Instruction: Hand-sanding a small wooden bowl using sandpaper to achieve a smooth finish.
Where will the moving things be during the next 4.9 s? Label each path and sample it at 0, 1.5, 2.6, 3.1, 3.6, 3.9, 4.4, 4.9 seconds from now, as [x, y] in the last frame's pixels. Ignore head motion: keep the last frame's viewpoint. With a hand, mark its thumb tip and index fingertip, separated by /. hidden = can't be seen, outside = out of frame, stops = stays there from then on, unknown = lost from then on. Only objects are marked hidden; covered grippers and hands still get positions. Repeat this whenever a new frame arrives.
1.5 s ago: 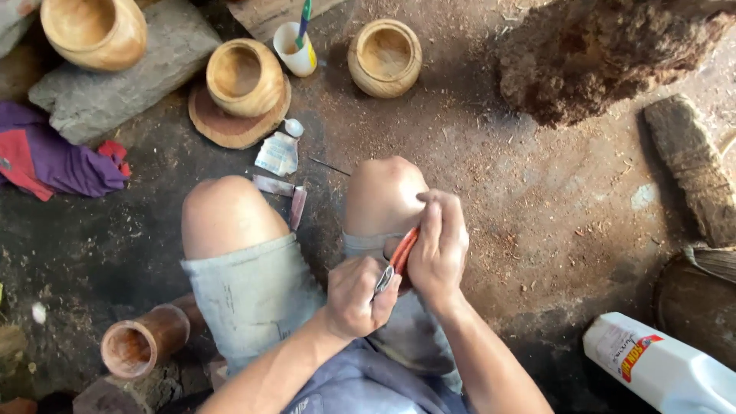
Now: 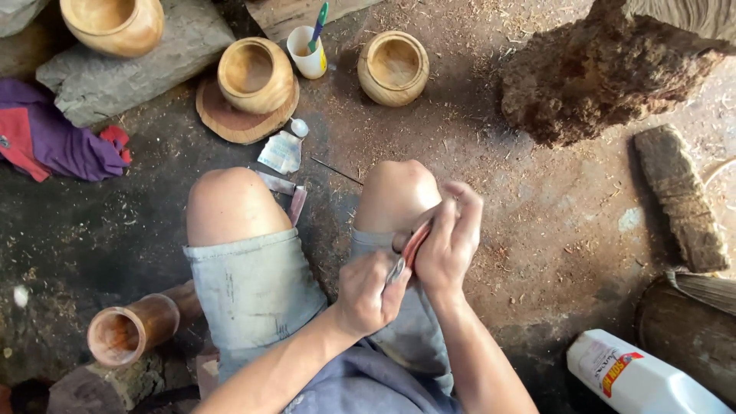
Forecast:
round reddish wooden lid with knob: [415, 241] [397, 256] [403, 278] [405, 270] [409, 248] [418, 250] [403, 261] [406, 262]
folded sandpaper strip: [396, 271] [393, 230] [418, 215] [404, 196] [389, 176] [390, 285] [410, 222] [401, 237]
left hand: [408, 271]/[397, 277] [399, 241]/[383, 243] [420, 232]/[400, 252] [416, 232]/[400, 249] [399, 192]/[395, 199] [392, 290]/[373, 300] [398, 239]/[383, 251] [395, 249]/[381, 258]
right hand: [450, 203]/[448, 185] [438, 204]/[426, 199] [444, 205]/[427, 208] [441, 192]/[427, 198] [446, 193]/[430, 201] [457, 194]/[443, 204] [444, 201]/[432, 212] [444, 199]/[430, 203]

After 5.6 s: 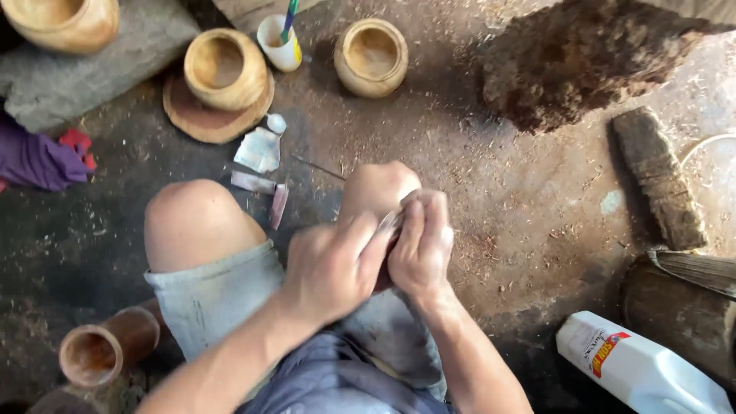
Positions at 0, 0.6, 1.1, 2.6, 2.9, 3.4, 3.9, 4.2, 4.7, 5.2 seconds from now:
round reddish wooden lid with knob: [389, 255] [387, 252] [397, 257] [392, 238] [386, 241] [377, 251] [390, 251] [388, 251] [389, 259] [353, 310]
folded sandpaper strip: [391, 222] [374, 251] [393, 226] [365, 266] [369, 239] [386, 205] [372, 245] [387, 215] [347, 256] [291, 313]
left hand: [385, 245]/[367, 250] [375, 255]/[356, 268] [385, 238]/[369, 256] [365, 279]/[357, 274] [372, 245]/[357, 254] [376, 222]/[364, 231] [376, 252]/[366, 263] [381, 235]/[367, 240] [378, 257]/[364, 265] [277, 313]/[323, 314]
right hand: [424, 200]/[408, 202] [421, 195]/[410, 180] [413, 192]/[407, 179] [440, 196]/[426, 187] [420, 192]/[409, 187] [411, 195]/[402, 187] [413, 186]/[407, 182] [427, 196]/[416, 191] [426, 192]/[419, 187] [382, 224]/[372, 218]

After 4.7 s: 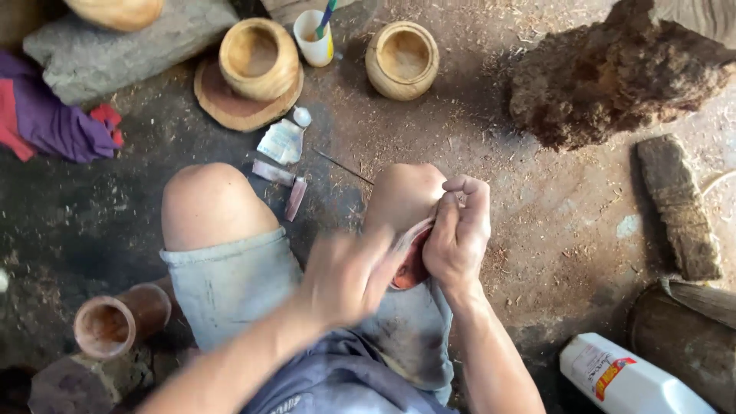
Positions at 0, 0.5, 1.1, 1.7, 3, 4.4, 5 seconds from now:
round reddish wooden lid with knob: [411, 255] [375, 301] [304, 293] [335, 266] [383, 204] [324, 201] [113, 205]
folded sandpaper strip: [375, 247] [320, 296] [229, 228] [292, 230] [365, 170] hidden hidden
left hand: [403, 252]/[388, 258] [309, 294]/[349, 301] [224, 237]/[272, 256] [285, 237]/[292, 233] [373, 240]/[353, 170] [187, 199]/[217, 159] [107, 190]/[139, 163]
right hand: [455, 193]/[448, 188] [413, 220]/[403, 212] [350, 266]/[327, 257] [392, 234]/[326, 223] [415, 165]/[381, 148] [301, 161]/[303, 157] [231, 123]/[235, 129]

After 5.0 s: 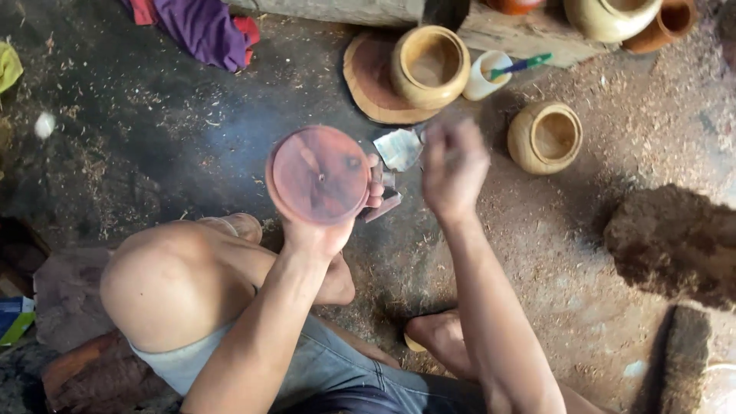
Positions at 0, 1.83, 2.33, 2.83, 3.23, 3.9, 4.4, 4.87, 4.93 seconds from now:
round reddish wooden lid with knob: [320, 176] [334, 184] [348, 192] [331, 198] [310, 212] [318, 195] [314, 214] [352, 182] [309, 220]
white-backed sandpaper sheet: [398, 149] [341, 160] [374, 189] [331, 259] [315, 174] [314, 264] [355, 206] [279, 234] [333, 193]
left hand: [322, 158]/[366, 150] [332, 168]/[340, 162] [325, 173]/[344, 154] [306, 179]/[354, 136] [320, 177]/[344, 133] [371, 208]/[345, 138] [307, 200]/[356, 146] [337, 175]/[366, 140] [333, 180]/[367, 142]
right hand: [427, 138]/[424, 144] [334, 227]/[314, 220] [364, 212]/[359, 192] [311, 268]/[295, 239] [327, 236]/[308, 229] [314, 258]/[298, 224] [339, 247]/[328, 205] [312, 304]/[311, 238] [337, 268]/[339, 208]

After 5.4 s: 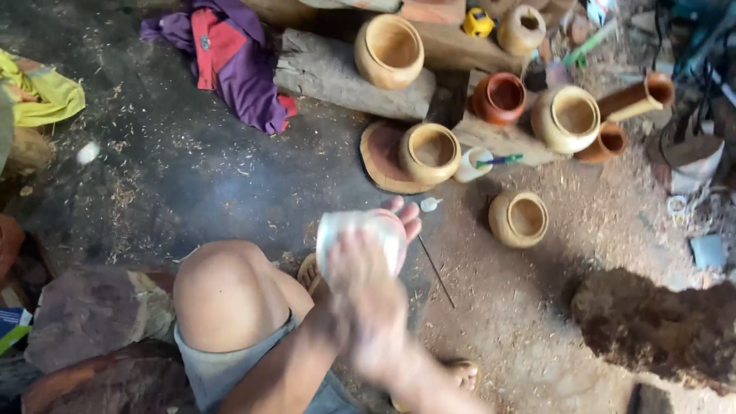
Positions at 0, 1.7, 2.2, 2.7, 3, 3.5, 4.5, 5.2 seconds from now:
round reddish wooden lid with knob: [384, 232] [348, 285] [385, 253] [389, 238] [379, 227] [412, 250] [513, 300] [506, 304]
white-backed sandpaper sheet: [358, 241] [481, 300] [415, 299] [472, 269] [410, 262] [461, 259] [562, 295] [532, 297]
left hand: [352, 225]/[387, 201] [336, 248]/[349, 261] [376, 246]/[360, 205] [368, 234]/[378, 227] [360, 222]/[377, 219] [395, 243]/[404, 254] [522, 308]/[531, 250] [491, 293]/[529, 243]
right hand: [364, 269]/[359, 234] [478, 314]/[482, 315] [411, 286]/[414, 266] [476, 283]/[481, 269] [389, 297]/[408, 252] [432, 311]/[440, 269] [530, 361]/[522, 315] [499, 356]/[533, 321]

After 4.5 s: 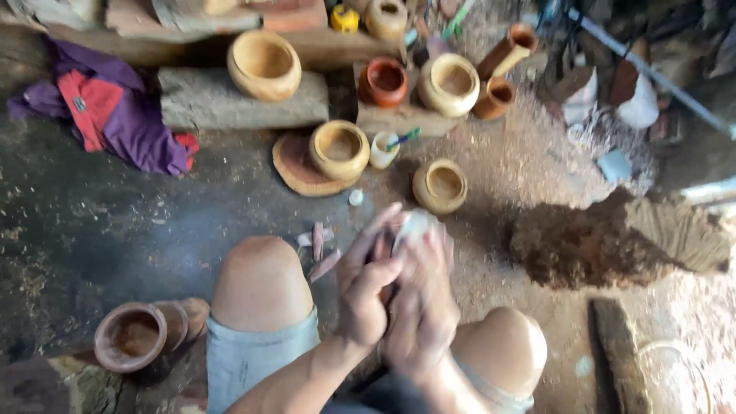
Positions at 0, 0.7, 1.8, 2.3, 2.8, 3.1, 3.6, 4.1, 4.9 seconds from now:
round reddish wooden lid with knob: [385, 251] [372, 256] [457, 317] [459, 329] [454, 336] [445, 311] [458, 309] [443, 314] [437, 308]
white-backed sandpaper sheet: [417, 231] [419, 243] [464, 369] [461, 355] [455, 364] [441, 367] [447, 358] [447, 345] [440, 360]
left hand: [390, 255]/[392, 200] [350, 251]/[383, 195] [468, 321]/[451, 294] [469, 333]/[467, 302] [462, 344]/[476, 313] [465, 324]/[434, 278] [453, 304]/[454, 285] [449, 312]/[460, 293] [444, 312]/[426, 284]
right hand: [405, 299]/[392, 261] [405, 306]/[425, 263] [459, 363]/[482, 341] [466, 343]/[471, 349] [465, 337]/[474, 349] [449, 348]/[457, 356] [457, 329]/[478, 304] [455, 325]/[485, 304] [453, 336]/[461, 342]

